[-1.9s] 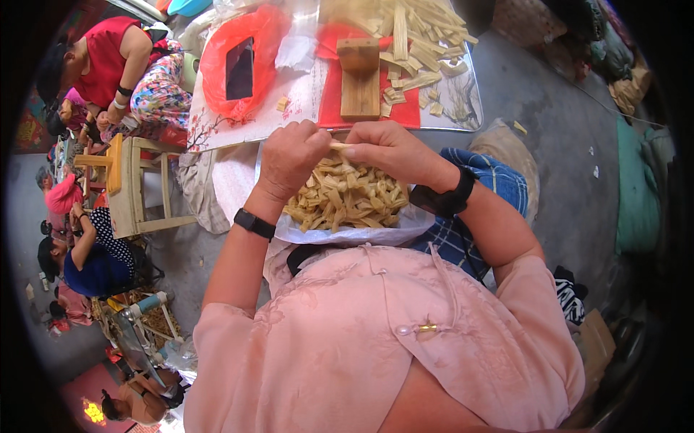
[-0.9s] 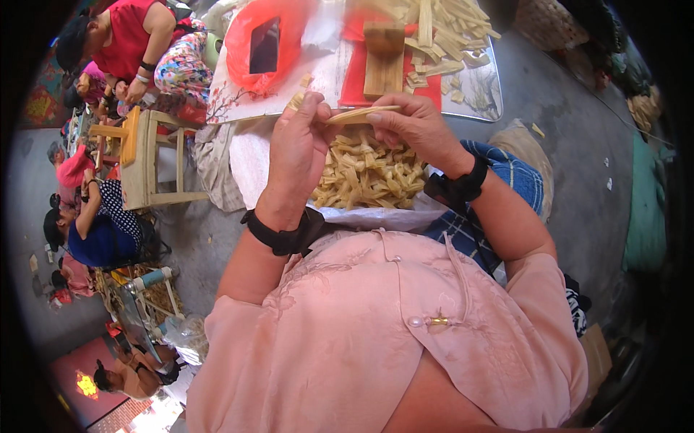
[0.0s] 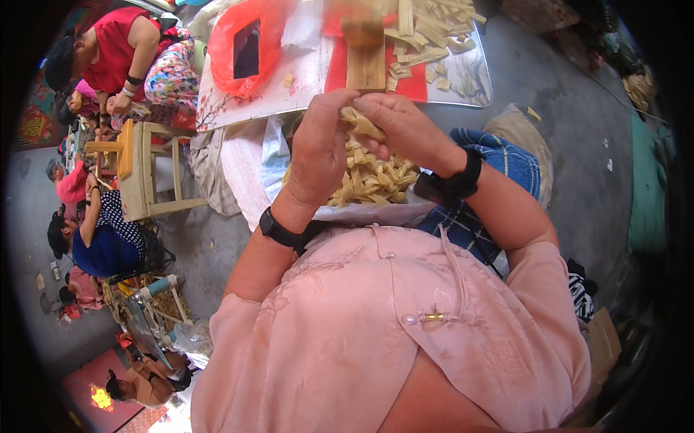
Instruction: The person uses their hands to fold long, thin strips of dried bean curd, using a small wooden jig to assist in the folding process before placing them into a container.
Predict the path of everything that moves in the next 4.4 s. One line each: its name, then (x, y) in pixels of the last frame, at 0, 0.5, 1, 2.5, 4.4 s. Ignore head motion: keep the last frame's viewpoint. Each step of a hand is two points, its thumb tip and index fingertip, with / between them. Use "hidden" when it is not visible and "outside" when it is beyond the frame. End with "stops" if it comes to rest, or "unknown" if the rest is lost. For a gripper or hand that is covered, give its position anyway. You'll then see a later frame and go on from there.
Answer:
dried bean curd strip: (360, 122) (347, 109) (370, 103) (365, 68) (358, 126)
left hand: (344, 120)/(356, 96) (349, 118)/(350, 105) (354, 107)/(356, 100) (351, 71)/(353, 69) (328, 93)/(368, 102)
right hand: (361, 102)/(355, 126) (367, 109)/(359, 112) (379, 79)/(377, 95) (384, 67)/(385, 72) (362, 99)/(361, 108)

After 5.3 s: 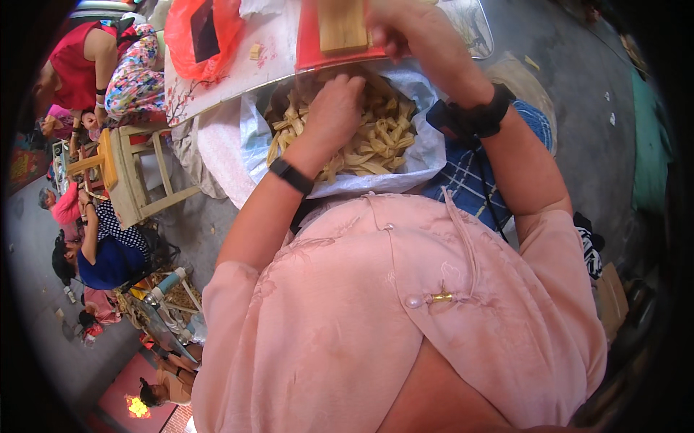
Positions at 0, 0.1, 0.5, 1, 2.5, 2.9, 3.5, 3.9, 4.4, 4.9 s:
long dried bean curd strip: hidden hidden hidden (211, 117) (318, 62) (359, 1) (292, 92) (365, 83) (329, 74) (330, 74)
left hand: (359, 98)/(363, 89) (355, 95)/(358, 91) (337, 111)/(348, 89) (134, 111)/(162, 85) (260, 87)/(256, 73) (372, 142)/(378, 120) (271, 64)/(292, 64) (322, 74)/(337, 70) (311, 86)/(328, 84) (322, 104)/(332, 77)
right hand: outside/(345, 18) outside/(343, 20) (361, 29)/(357, 49) (334, 148)/(311, 118) (356, 100)/(340, 56) (390, 76)/(376, 79) (331, 100)/(324, 88) (363, 86)/(342, 74) (336, 145)/(325, 134) (339, 60)/(337, 75)

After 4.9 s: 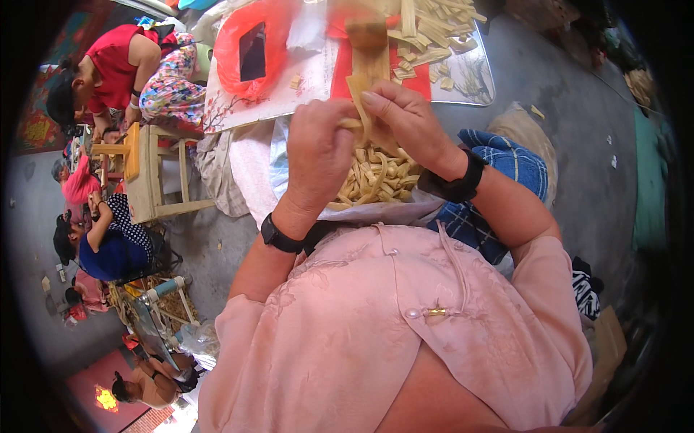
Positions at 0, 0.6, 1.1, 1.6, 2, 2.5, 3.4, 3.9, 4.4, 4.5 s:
long dried bean curd strip: (361, 111) (348, 114) (355, 105) (363, 106) (380, 135) (342, 120) (386, 141) (384, 141) (368, 121) (379, 123)
left hand: (351, 136)/(362, 115) (342, 118)/(343, 105) (337, 102)/(357, 100) (348, 101)/(342, 103) (362, 127)/(349, 105) (336, 120)/(328, 117) (354, 65)/(354, 62) (361, 110)/(356, 102) (372, 127)/(383, 124) (380, 134)/(393, 133)
right hand: (370, 101)/(366, 113) (361, 112)/(361, 115) (369, 94)/(351, 100) (377, 82)/(366, 91) (370, 102)/(368, 107) (361, 117)/(363, 114) (389, 63)/(391, 68) (394, 88)/(397, 85) (370, 137)/(362, 138) (381, 116)/(372, 122)

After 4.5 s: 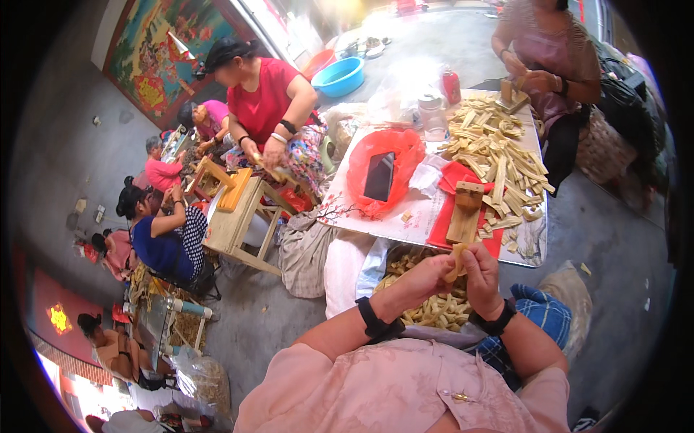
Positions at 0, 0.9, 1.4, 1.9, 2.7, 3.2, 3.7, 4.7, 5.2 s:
long dried bean curd strip: (457, 263) (430, 259) (458, 257) (454, 244) (458, 240) (467, 265) (453, 266) (455, 265) (448, 255)
left hand: (454, 272)/(463, 273) (421, 255)/(428, 255) (452, 255)/(456, 250) (429, 232)/(424, 212) (451, 241)/(450, 235) (458, 214)/(459, 214) (440, 220)/(437, 218) (456, 270)/(462, 273) (440, 256)/(453, 243)
right hand: (461, 258)/(452, 261) (437, 271)/(429, 267) (485, 230)/(477, 242) (470, 239)/(468, 243) (466, 234)/(466, 243) (476, 218)/(477, 226) (476, 219)/(476, 223) (462, 255)/(454, 253) (456, 258)/(450, 257)

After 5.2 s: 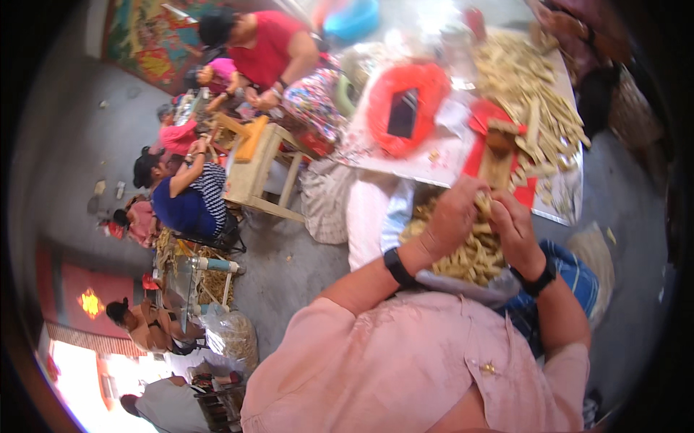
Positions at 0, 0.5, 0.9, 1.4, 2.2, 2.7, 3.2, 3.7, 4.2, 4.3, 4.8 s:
long dried bean curd strip: (484, 204) (476, 197) (485, 187) (501, 194) (466, 195) (479, 197) (494, 227) (492, 227) (489, 180) (488, 184) (482, 203)
left hand: (475, 204)/(488, 190) (468, 196)/(474, 188) (487, 195)/(481, 183) (479, 201)/(471, 190) (459, 190)/(454, 181) (464, 198)/(469, 189) (479, 164)/(480, 165) (474, 159)/(469, 164) (473, 176)/(476, 169) (476, 182)/(477, 171) (469, 199)/(473, 187)
right hand: (493, 208)/(486, 205) (490, 201)/(483, 202) (495, 183)/(495, 192) (518, 162)/(506, 178) (479, 208)/(477, 206) (482, 204)/(484, 215) (501, 171)/(504, 182) (504, 162)/(508, 168) (486, 189)/(491, 183) (484, 194)/(491, 184) (482, 205)/(484, 186)

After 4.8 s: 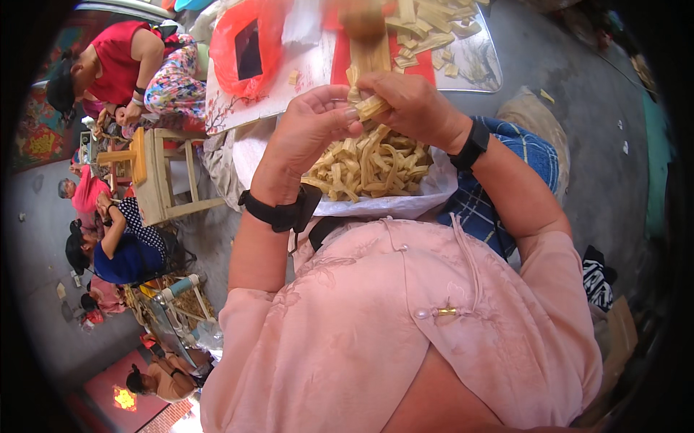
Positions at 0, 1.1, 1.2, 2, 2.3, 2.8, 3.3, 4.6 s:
long dried bean curd strip: (371, 108) (365, 112) (365, 112) (358, 89) (352, 99) (358, 142) (320, 125) (194, 238)
left hand: (352, 110)/(354, 94) (362, 130)/(361, 107) (360, 129)/(359, 106) (335, 112)/(330, 95) (333, 109)/(341, 111) (353, 102)/(358, 112) (337, 122)/(346, 124) (202, 224)/(187, 210)
right hand: (371, 110)/(364, 89) (363, 116)/(363, 98) (363, 117)/(363, 99) (367, 103)/(366, 99) (384, 91)/(380, 90) (362, 147)/(343, 154) (313, 112)/(301, 120) (223, 284)/(218, 264)

